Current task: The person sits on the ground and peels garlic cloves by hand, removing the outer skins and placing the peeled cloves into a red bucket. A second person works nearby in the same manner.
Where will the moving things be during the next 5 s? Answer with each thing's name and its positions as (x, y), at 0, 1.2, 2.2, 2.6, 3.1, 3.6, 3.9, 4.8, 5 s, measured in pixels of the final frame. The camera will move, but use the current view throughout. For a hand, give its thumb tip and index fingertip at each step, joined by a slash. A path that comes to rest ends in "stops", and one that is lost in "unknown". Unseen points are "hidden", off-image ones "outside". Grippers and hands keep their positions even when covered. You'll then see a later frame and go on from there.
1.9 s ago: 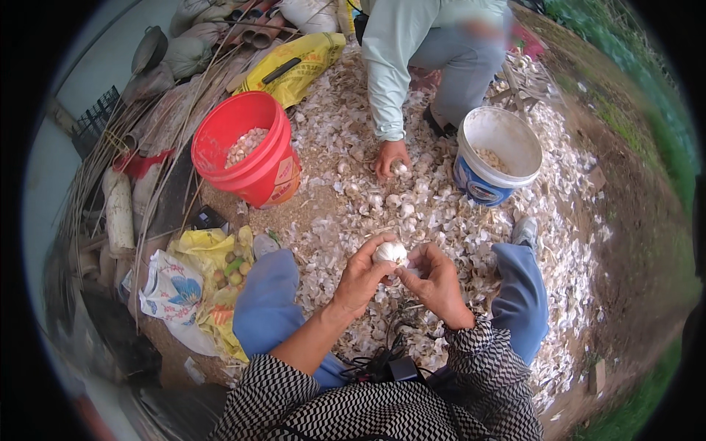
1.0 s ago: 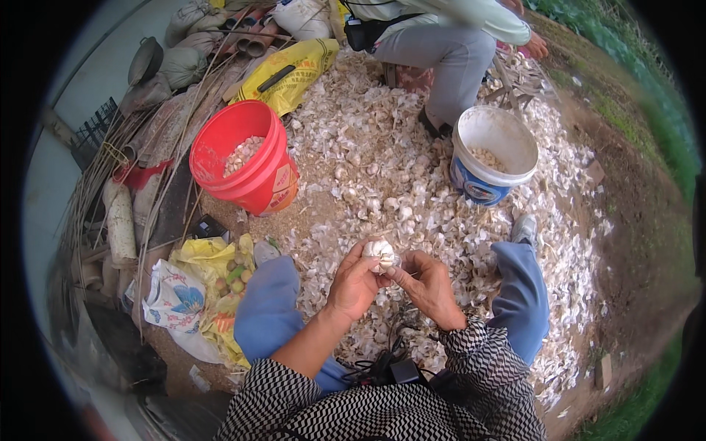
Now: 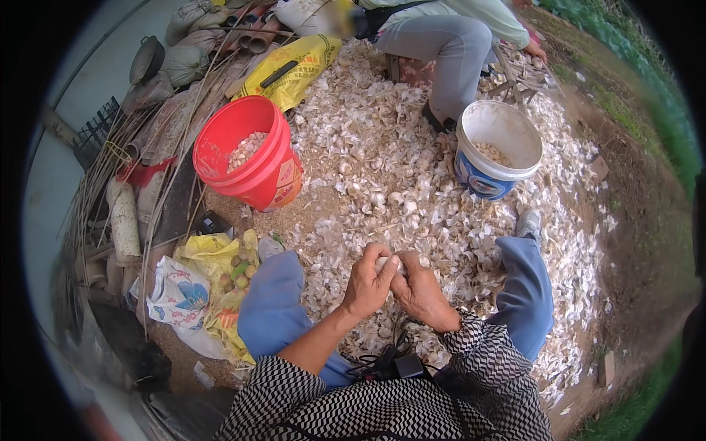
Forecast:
white garlic bulb: (387, 265) (394, 264) (366, 218) (384, 222) (407, 244) (411, 235) (409, 237) (414, 249) (405, 239)
left hand: (394, 259)/(390, 254) (395, 260)/(398, 248) (369, 224)/(369, 196) (386, 225)/(381, 199) (407, 247)/(404, 222) (410, 238)/(410, 202) (413, 238)/(417, 216) (417, 250)/(422, 232) (411, 242)/(417, 226)
right hand: (392, 272)/(398, 261) (394, 279)/(399, 245) (373, 219)/(375, 202) (388, 222)/(388, 210) (413, 245)/(408, 233) (422, 233)/(420, 220) (419, 240)/(426, 226) (428, 241)/(424, 239) (423, 228)/(417, 235)

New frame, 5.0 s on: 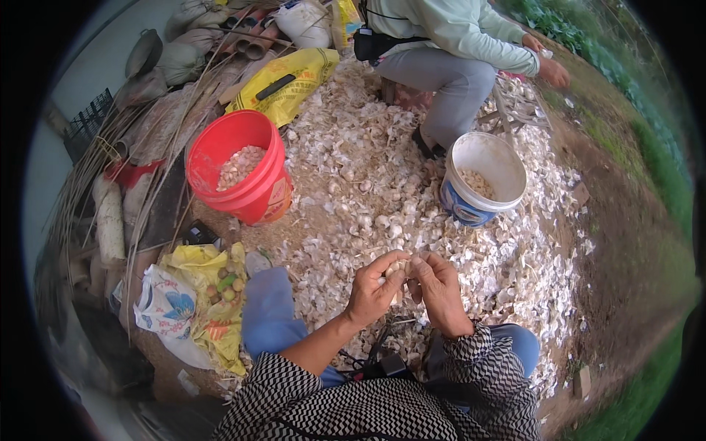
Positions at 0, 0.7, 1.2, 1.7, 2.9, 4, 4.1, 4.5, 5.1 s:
white garlic bulb: (398, 270) (397, 266) (400, 276) (394, 267) (390, 278) (325, 248) (356, 262) (389, 277) (372, 264)
left hand: (403, 273)/(410, 258) (401, 270)/(399, 252) (398, 281)/(399, 267) (392, 269)/(390, 259) (391, 263)/(389, 251) (304, 229)/(321, 218) (338, 239)/(357, 235) (384, 252)/(395, 262) (356, 238)/(377, 250)
right hand: (415, 261)/(408, 266) (402, 267)/(405, 261) (398, 277)/(404, 270) (401, 265)/(395, 264) (406, 255)/(400, 258) (328, 253)/(332, 223) (355, 278)/(353, 251) (399, 275)/(397, 262) (396, 270)/(398, 264)

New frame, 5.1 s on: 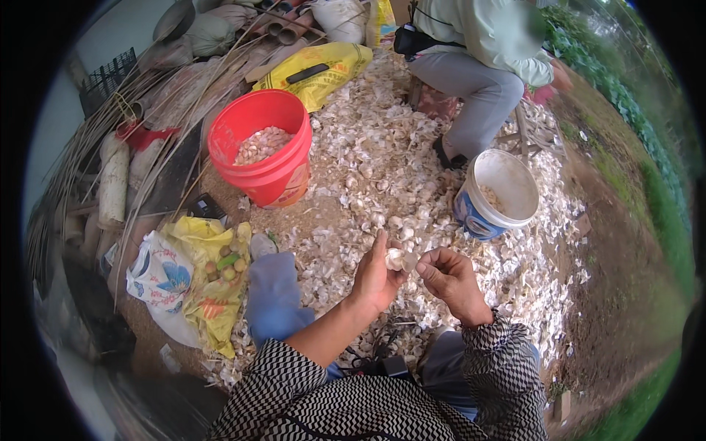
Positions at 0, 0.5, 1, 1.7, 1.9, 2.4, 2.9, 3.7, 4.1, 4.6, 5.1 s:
white garlic bulb: (394, 259) (406, 273) (401, 275) (321, 222) (313, 222) (413, 265) (421, 289) (416, 291) (409, 268) (417, 275) (416, 284)
left hand: (382, 231)/(401, 246) (400, 252)/(410, 256) (394, 260)/(403, 261) (333, 223)/(318, 208) (323, 222)/(312, 203) (408, 277)/(428, 244) (417, 296)/(439, 268) (420, 300)/(430, 273) (418, 275)/(417, 256) (421, 281)/(421, 265) (424, 294)/(424, 277)
right hand: (419, 268)/(420, 262) (405, 283)/(420, 270) (404, 281)/(412, 274) (381, 223)/(381, 222) (333, 122)/(333, 129) (416, 269)/(419, 259) (428, 294)/(426, 286) (426, 292)/(424, 288) (456, 260)/(450, 258) (425, 281)/(427, 265) (427, 284)/(427, 279)

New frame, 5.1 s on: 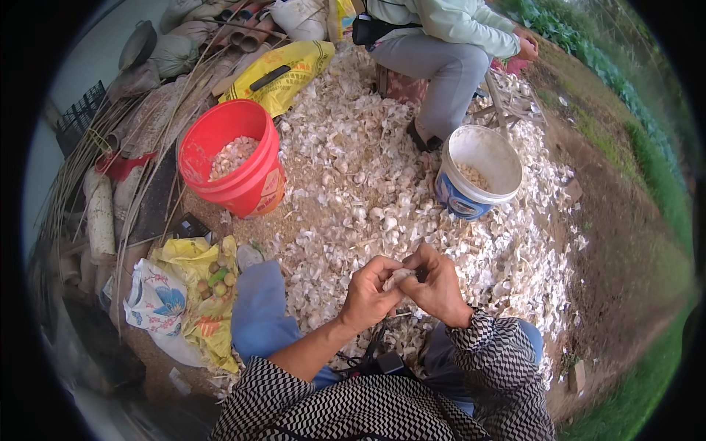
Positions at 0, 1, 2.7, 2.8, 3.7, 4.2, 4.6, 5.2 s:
white garlic bulb: (397, 278) (383, 257) (405, 265) (410, 261) (390, 282) (392, 284) (385, 282) (385, 262)
left hand: (406, 287)/(404, 269) (390, 262)/(387, 242) (402, 276)/(406, 258) (398, 269)/(410, 258) (381, 265)/(395, 275) (385, 266)/(393, 276) (386, 260)/(397, 275) (391, 264)/(395, 249)
right hand: (408, 276)/(408, 271) (451, 217)/(436, 223) (403, 258)/(399, 254) (406, 255)/(400, 252) (395, 272)/(395, 269) (401, 289)/(394, 271) (404, 279)/(401, 276) (401, 267)/(402, 257)

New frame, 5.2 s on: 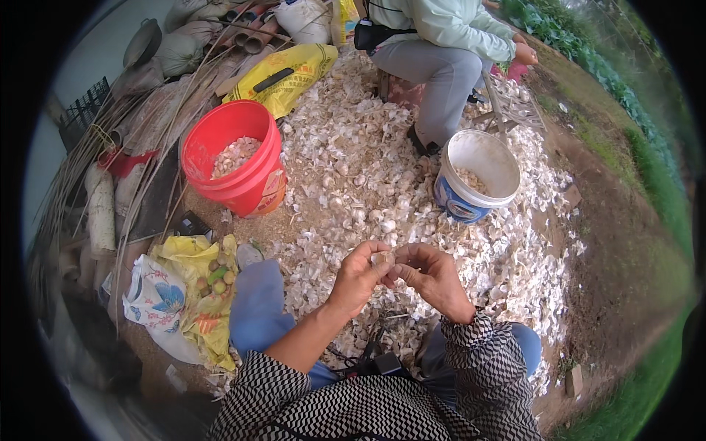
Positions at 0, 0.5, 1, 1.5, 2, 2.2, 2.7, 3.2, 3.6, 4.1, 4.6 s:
white garlic bulb: (382, 260) (386, 264) (387, 275) (387, 261) hidden hidden hidden hidden hidden hidden hidden
garlic bulb with papery skin: (360, 215) (360, 215) (360, 215) (360, 215) hidden hidden hidden hidden (366, 209) (407, 259) (388, 274)
left hand: (388, 263)/(391, 248) (386, 265)/(391, 250) (387, 273)/(392, 262) (381, 260)/(386, 254) (356, 279)/(362, 272) (354, 295)/(359, 282) (360, 324)/(363, 310) (372, 330)/(370, 326) (355, 267)/(341, 225) (406, 279)/(409, 238) (401, 282)/(392, 261)
right hand: (397, 266)/(398, 256) (387, 273)/(393, 258) (386, 282)/(393, 271) (394, 253)/(387, 262) (340, 213)/(338, 214) (295, 117)/(301, 129) (378, 226)/(378, 223) (357, 216)/(362, 208) (378, 207)/(371, 194) (405, 265)/(418, 244) (402, 284)/(410, 270)

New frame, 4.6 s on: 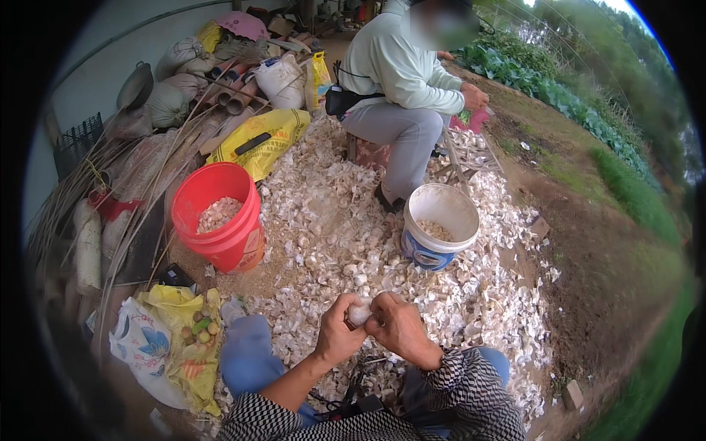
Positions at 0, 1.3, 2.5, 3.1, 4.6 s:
garlic bulb with papery skin: (359, 314) (370, 308) (377, 319) (377, 303) (365, 317)
right hand: (372, 322)/(378, 309) (380, 312)/(379, 302) (371, 333)/(372, 308) (385, 313)/(385, 290) (366, 331)/(365, 306)

